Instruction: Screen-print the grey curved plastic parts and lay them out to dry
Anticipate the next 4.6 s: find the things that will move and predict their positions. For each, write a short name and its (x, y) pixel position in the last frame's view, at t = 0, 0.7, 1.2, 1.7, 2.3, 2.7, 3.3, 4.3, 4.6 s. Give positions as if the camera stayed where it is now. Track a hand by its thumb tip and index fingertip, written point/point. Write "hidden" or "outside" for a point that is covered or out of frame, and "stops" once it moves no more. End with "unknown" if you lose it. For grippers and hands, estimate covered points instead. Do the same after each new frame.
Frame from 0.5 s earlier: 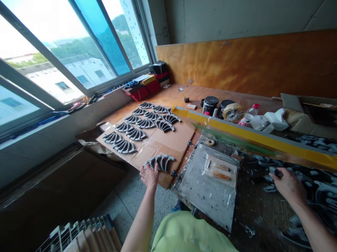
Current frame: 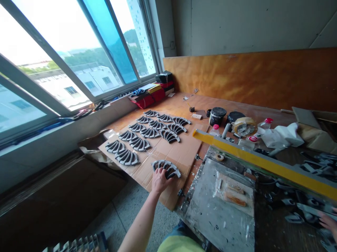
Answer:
screen-printing frame with yellow edge: (258, 160) (258, 160) (256, 160) (226, 211) (216, 203) (217, 204) hidden (239, 154) (239, 154)
small squeegee: hidden hidden hidden (239, 158) (230, 187) (227, 184) (239, 154) stops
bunch of grey curved parts: (166, 168) (161, 146) stops
grey curved plastic part: (279, 197) (246, 193) (231, 189) hidden hidden hidden hidden (172, 180) (178, 189)
grey curved plastic part: hidden hidden hidden hidden hidden hidden hidden (291, 214) (258, 194)
left hand: (172, 177)/(168, 172) (169, 151)/(164, 146) (195, 138)/(197, 142) (193, 173)/(193, 171) (193, 180)/(191, 174) (193, 180)/(191, 176) unknown

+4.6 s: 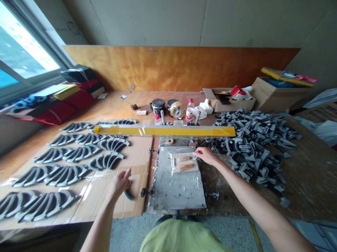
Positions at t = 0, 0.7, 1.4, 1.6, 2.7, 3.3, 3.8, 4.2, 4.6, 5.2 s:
screen-printing frame with yellow edge: (167, 132) (172, 167) (173, 178) (173, 178) (173, 132) (166, 132) (166, 132) (170, 131) (172, 172) (174, 178)
small squeegee: (178, 132) (178, 132) (181, 160) (182, 154) hidden hidden hidden hidden (180, 133) (180, 155)
grey curved plastic part: (196, 154) hidden hidden hidden (182, 162) (115, 194) (121, 197) (120, 197) (118, 197) (117, 196)
grey curved plastic part: hidden hidden hidden hidden hidden (208, 149) (210, 152) (182, 163) hidden hidden
left hand: (134, 167)/(133, 175) (129, 158)/(138, 159) (149, 179)/(149, 174) (149, 178)/(149, 175) (129, 135)/(141, 137) (121, 193)/(128, 203) (121, 184)/(119, 196) (124, 132)/(134, 139) (134, 159)/(142, 160) (149, 176)/(149, 171)
right hand: (193, 153)/(195, 156) (198, 148)/(195, 145) (186, 161)/(183, 164) (184, 159)/(182, 161) (188, 163)/(187, 159) (207, 150)/(204, 149) (213, 155)/(212, 150) (185, 164)/(179, 163) (197, 153)/(192, 150) (182, 157)/(180, 159)

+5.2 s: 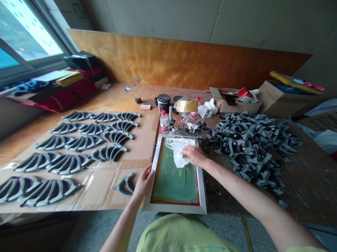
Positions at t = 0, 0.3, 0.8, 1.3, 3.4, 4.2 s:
screen-printing frame with yellow edge: (177, 174) (177, 173) (177, 174) (181, 134) hidden (177, 173)
small squeegee: (185, 152) (188, 155) (185, 142) hidden (188, 131) (189, 160)
left hand: (155, 170)/(153, 165) (155, 170)/(153, 166) (154, 169)/(152, 164) (144, 132)/(150, 135) unknown
right hand: (187, 154)/(184, 156) (190, 158)/(187, 162) (186, 147)/(180, 138) (201, 147)/(201, 146) (204, 150)/(201, 144) (194, 160)/(189, 163)

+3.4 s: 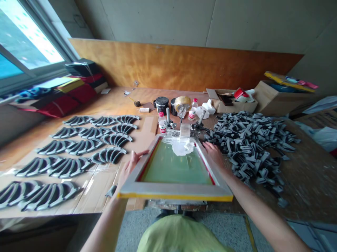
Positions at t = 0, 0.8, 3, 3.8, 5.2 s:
screen-printing frame with yellow edge: hidden (177, 174) (190, 128) (180, 158) (176, 175)
small squeegee: (185, 131) (187, 159) hidden (184, 129) (183, 143)
right hand: (202, 149)/(198, 144) (192, 160)/(187, 163) (217, 148)/(220, 148) (198, 154)/(193, 163) (183, 149)/(180, 143)

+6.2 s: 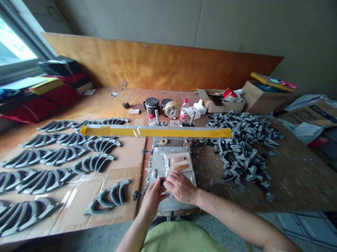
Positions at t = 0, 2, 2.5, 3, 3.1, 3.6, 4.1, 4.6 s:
screen-printing frame with yellow edge: (161, 132) (161, 132) (161, 132) (161, 132) (161, 132) (164, 179) stops
small squeegee: hidden hidden hidden hidden hidden (175, 133) (178, 145) (178, 164)
bunch of grey curved parts: hidden (100, 200) (78, 189) (70, 194) stops
grey curved plastic part: hidden hidden (184, 160) (171, 163) (171, 163) hidden hidden hidden
left hand: (160, 177)/(165, 180) (121, 192)/(112, 197) (97, 192)/(90, 190) (107, 167)/(101, 163) (112, 153)/(109, 149) (126, 163)/(135, 164) (143, 179)/(142, 173) (143, 179)/(143, 174)

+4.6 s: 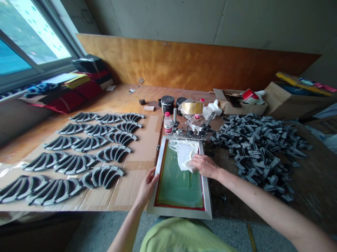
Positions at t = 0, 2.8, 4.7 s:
screen-printing frame with yellow edge: (181, 177) (185, 166) (189, 129)
small squeegee: (193, 164) (189, 131) hidden
left hand: (158, 174)/(158, 169) (145, 151)/(153, 153) (149, 128)/(156, 132)
right hand: (196, 163)/(193, 167) (205, 155)/(200, 151) (200, 160)/(200, 153)

